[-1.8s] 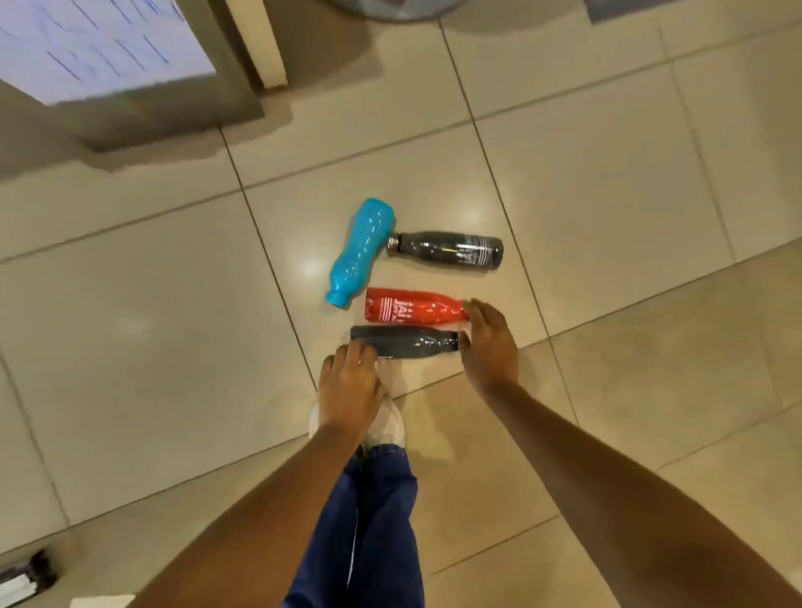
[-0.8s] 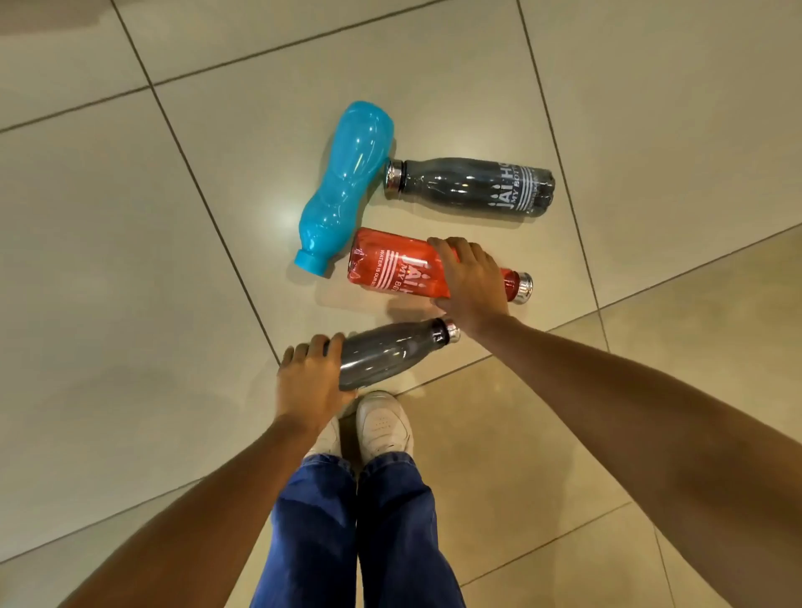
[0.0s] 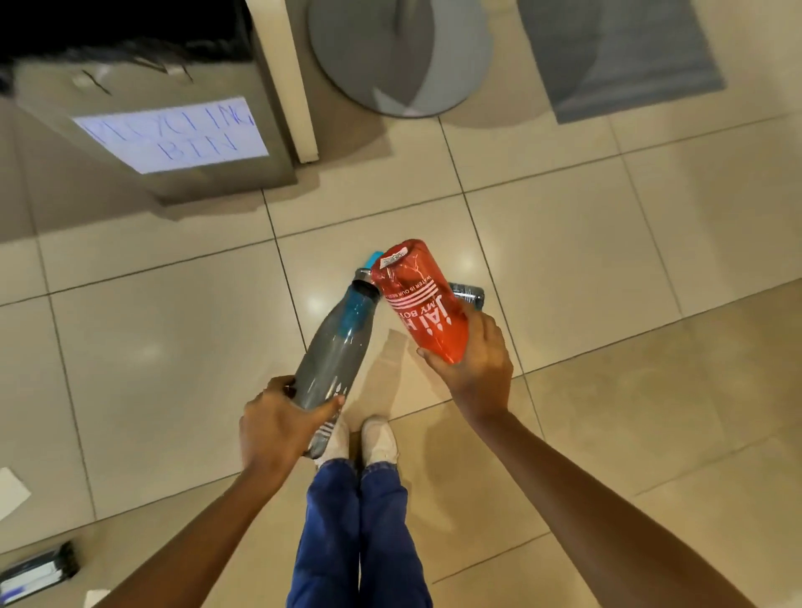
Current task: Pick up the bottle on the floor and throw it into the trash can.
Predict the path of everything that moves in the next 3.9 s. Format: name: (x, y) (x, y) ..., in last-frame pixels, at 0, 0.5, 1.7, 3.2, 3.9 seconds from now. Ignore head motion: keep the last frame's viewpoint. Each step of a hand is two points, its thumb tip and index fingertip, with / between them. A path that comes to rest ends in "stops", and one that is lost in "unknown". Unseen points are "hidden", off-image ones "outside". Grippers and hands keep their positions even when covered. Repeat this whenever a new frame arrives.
grey translucent bottle with steel cap: (333, 360) (197, 353) outside (154, 61) hidden
red bottle with steel cap: (431, 313) (435, 257) outside outside outside
left hand: (340, 396)/(295, 379) (223, 405)/(194, 424) outside (148, 43)/(151, 60) outside
right hand: (416, 351)/(465, 306) (389, 297)/(483, 202) outside outside outside

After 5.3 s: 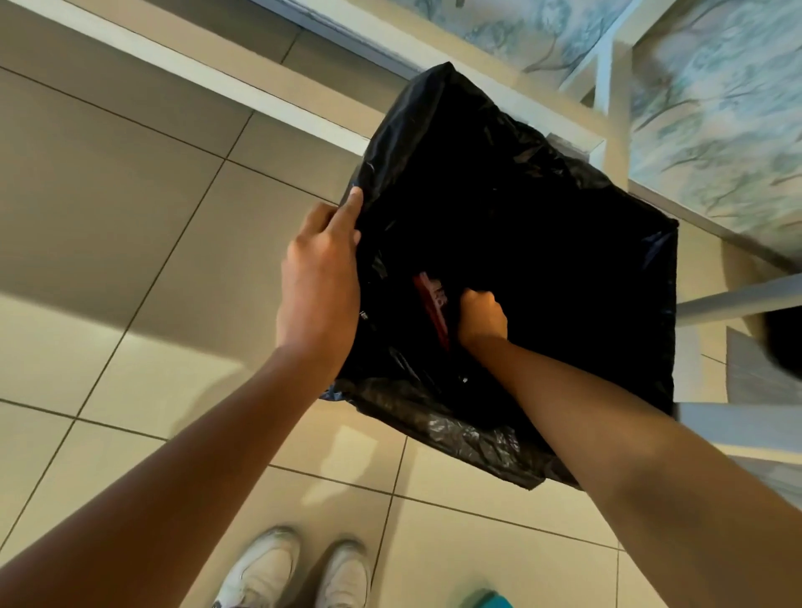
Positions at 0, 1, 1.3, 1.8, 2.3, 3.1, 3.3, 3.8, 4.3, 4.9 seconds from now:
red bottle with steel cap: (435, 311) (447, 353) stops
turquoise plastic bottle: (494, 600) (494, 600) (494, 600) outside outside (688, 569) (665, 467) (507, 291) (421, 323) (432, 305)
left hand: (350, 232)/(353, 182) (648, 587)/(616, 567) outside outside outside (605, 434)/(595, 421) (431, 312)/(442, 282) (329, 266)/(330, 268) (326, 266)/(332, 277) (334, 266)/(331, 256)
right hand: (467, 318)/(468, 303) (730, 580)/(713, 573) outside outside outside outside outside (529, 372)/(593, 326) (429, 348)/(470, 321) (517, 297)/(522, 296)

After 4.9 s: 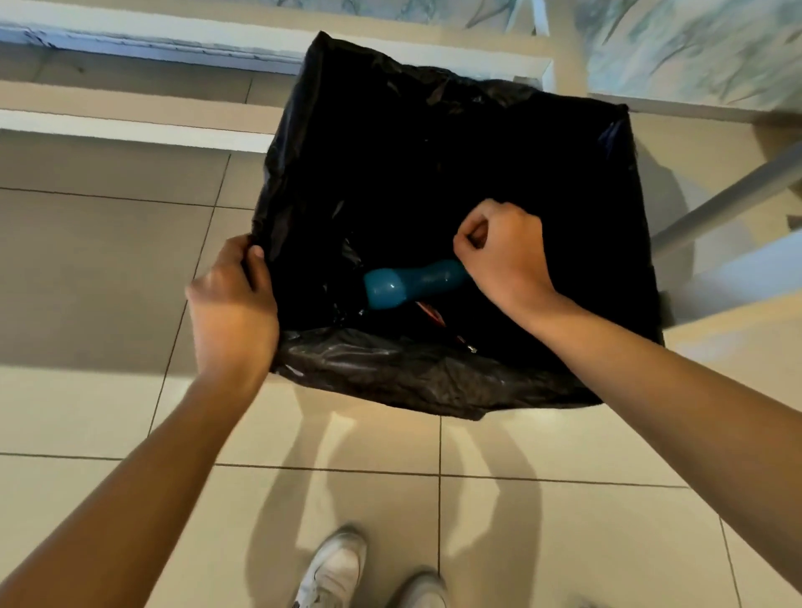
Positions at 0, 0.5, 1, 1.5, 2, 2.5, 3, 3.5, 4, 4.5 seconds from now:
grey translucent bottle with steel cap: outside outside outside outside outside outside outside (481, 249) (438, 266) (417, 291)
left hand: (249, 244)/(254, 239) (562, 405)/(566, 394) outside outside outside (707, 606)/(703, 604) (280, 406)/(307, 399) (296, 485)/(268, 385) (305, 436)/(282, 352) (317, 411)/(279, 341)
right hand: (459, 231)/(464, 229) (632, 434)/(632, 436) outside outside outside outside outside (574, 271)/(616, 282) (491, 245)/(521, 247) (468, 261)/(507, 246)

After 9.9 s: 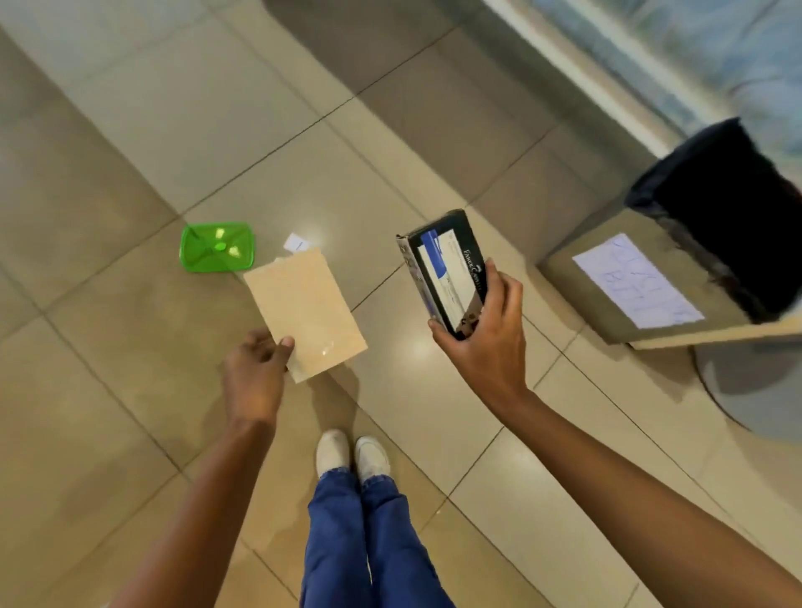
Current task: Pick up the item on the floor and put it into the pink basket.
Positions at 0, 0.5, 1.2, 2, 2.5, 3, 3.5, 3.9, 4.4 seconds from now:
beige paper card: (306, 313) (669, 365) outside outside outside outside outside outside outside
small black box with white and blue label: (449, 273) outside hidden outside outside outside outside outside outside
left hand: (289, 337)/(285, 330) (652, 393)/(627, 367) outside outside outside outside outside outside outside
right hand: (434, 316)/(492, 261) outside unknown

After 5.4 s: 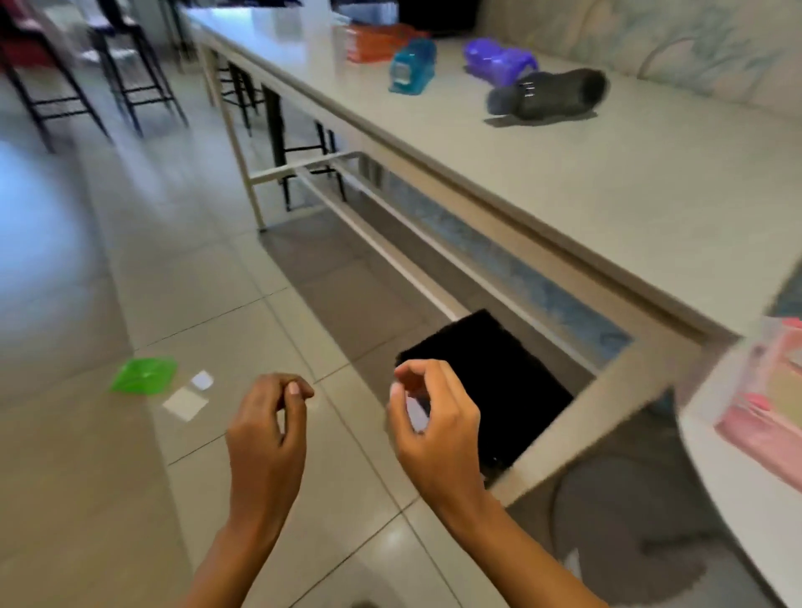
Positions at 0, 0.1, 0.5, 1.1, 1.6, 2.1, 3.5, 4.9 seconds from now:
green plastic lid: (144, 376) (144, 376) (144, 376) (144, 376) (144, 376) (144, 376) (139, 351) (195, 197)
small white paper tag: (202, 380) (202, 380) (202, 380) (202, 380) (202, 380) (202, 380) (181, 337) (213, 192)
left hand: (291, 384)/(311, 393) (210, 378)/(232, 387) (104, 355)/(122, 358) (46, 288)/(52, 291) (41, 290)/(44, 293) (106, 355)/(106, 360) (128, 356)/(130, 356) (131, 213)/(134, 199)
right hand: (396, 382)/(396, 375) (321, 370)/(323, 364) (169, 337)/(174, 320) (106, 263)/(113, 254) (101, 261)/(105, 260) (175, 333)/(178, 331) (185, 337)/(188, 339) (225, 192)/(222, 190)

